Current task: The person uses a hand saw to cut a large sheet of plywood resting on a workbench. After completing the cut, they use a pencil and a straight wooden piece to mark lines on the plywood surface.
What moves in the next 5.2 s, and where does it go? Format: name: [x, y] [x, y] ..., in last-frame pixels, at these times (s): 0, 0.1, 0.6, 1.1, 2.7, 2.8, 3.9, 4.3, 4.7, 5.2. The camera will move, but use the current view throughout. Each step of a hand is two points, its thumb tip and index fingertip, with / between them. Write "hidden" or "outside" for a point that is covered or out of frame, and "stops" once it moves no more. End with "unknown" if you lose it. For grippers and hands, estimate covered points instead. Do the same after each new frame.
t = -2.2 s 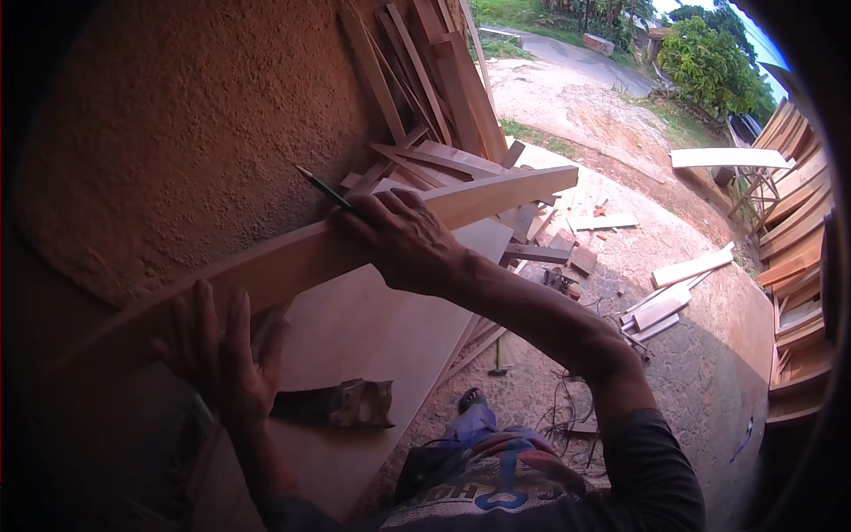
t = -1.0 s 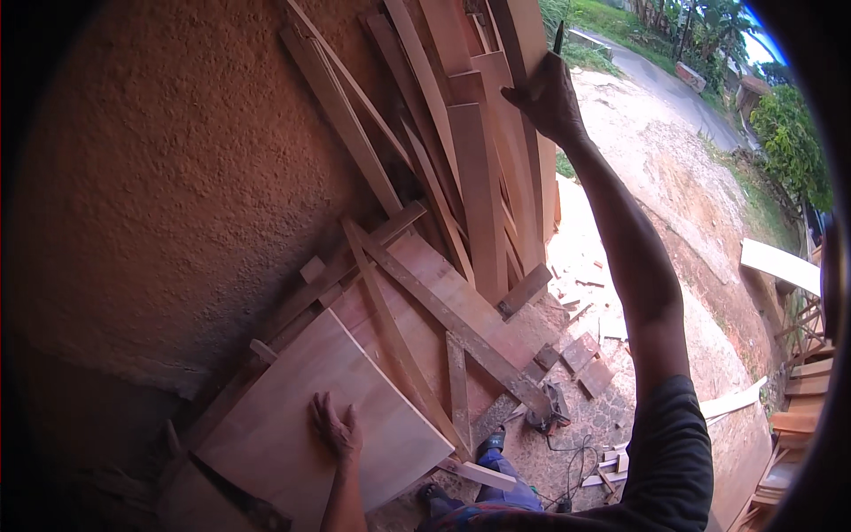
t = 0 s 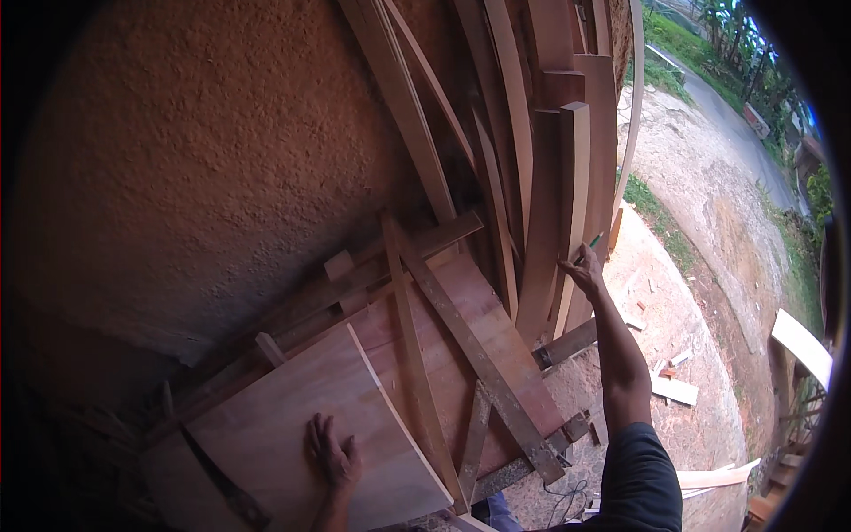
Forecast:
long flat wooden strip: [496, 215] [496, 215] [494, 202] [506, 184] outside outside [160, 471] [151, 461] stops
green pencil: [593, 243] [596, 244] [521, 230] [529, 220] outside outside [168, 457] [155, 443] stops
right hand: [560, 261]/[584, 240] [560, 256]/[583, 237] [493, 243]/[508, 229] [498, 243]/[514, 230] outside outside [185, 482]/[174, 465] [168, 465]/[160, 449] stops

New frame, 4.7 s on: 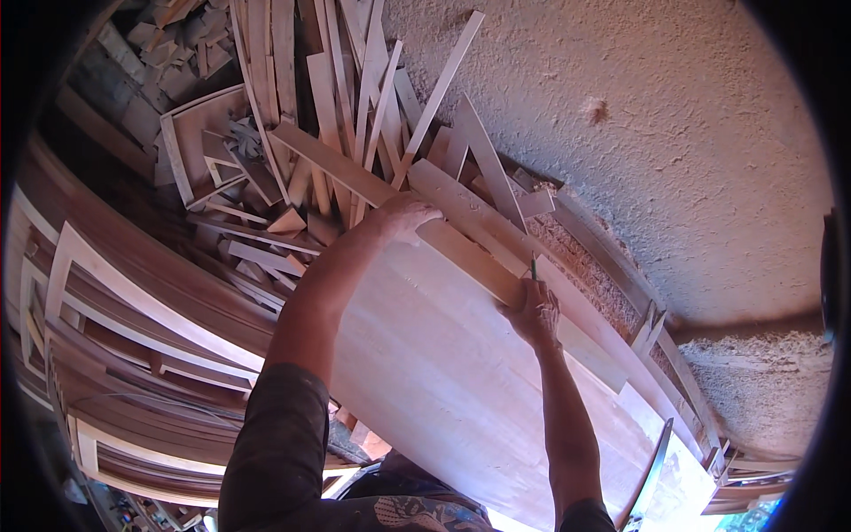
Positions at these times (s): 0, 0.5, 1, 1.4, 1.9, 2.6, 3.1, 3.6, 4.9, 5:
green pencil: [533, 269] [531, 265] [530, 266] [526, 261] [531, 267] [531, 266] [530, 265] [533, 266] [423, 236] [437, 249]
left hand: [413, 244]/[437, 217] [413, 240]/[429, 213] [416, 242]/[431, 214] [415, 243]/[430, 215] [401, 233]/[420, 206] [402, 233]/[422, 204] [402, 232]/[424, 203] [425, 238]/[433, 203] [433, 240]/[440, 209] [437, 243]/[440, 205]
right hand: [501, 307]/[523, 282] [495, 302]/[517, 280] [494, 304]/[516, 282] [495, 308]/[514, 277] [493, 306]/[515, 280] [494, 305]/[516, 280] [493, 305]/[515, 280] [494, 306]/[516, 280] [417, 251]/[414, 239] [438, 263]/[437, 251]

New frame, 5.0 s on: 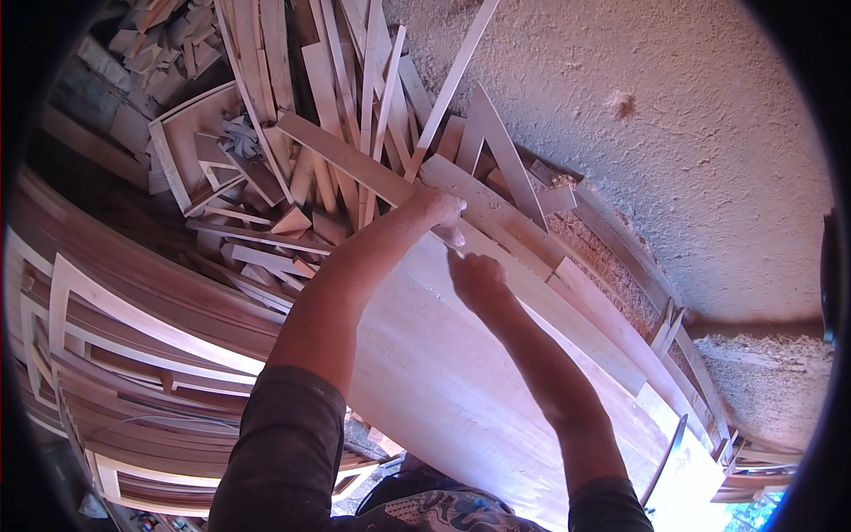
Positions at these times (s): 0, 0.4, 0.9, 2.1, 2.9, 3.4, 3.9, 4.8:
long flat wooden strip: [472, 242] [471, 244] [498, 311] outside outside outside outside hidden
green pencil: [456, 253] [491, 268] [553, 302] outside outside outside outside hidden
hand saw: [666, 463] [666, 463] [666, 463] [666, 463] [661, 491] outside outside outside
left hand: [455, 246]/[456, 204] [455, 244]/[457, 201] [451, 262]/[395, 226] outside/[580, 524] outside outside outside outside
right hand: [458, 269]/[455, 255] [504, 297]/[496, 275] [516, 342]/[539, 320] outside/[619, 530] outside outside outside outside

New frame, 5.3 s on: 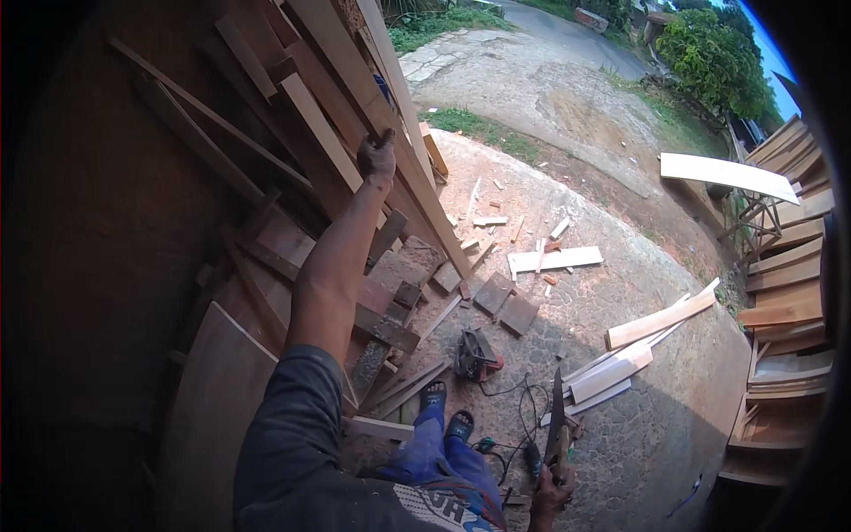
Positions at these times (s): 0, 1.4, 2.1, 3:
long flat wooden strip: [379, 122] [291, 90] hidden hidden
green pencil: hidden [324, 344] [242, 372] hidden
hand saw: [557, 426] [244, 430] [201, 394] hidden
large plywood sheet: [213, 426] [213, 426] [213, 426] [222, 488]
left hand: [391, 130]/[385, 131] [286, 446]/[289, 445] [216, 419]/[238, 404] outside
right hand: [546, 467]/[553, 470] [341, 371]/[345, 357] [291, 447]/[260, 441] [268, 362]/[259, 348]

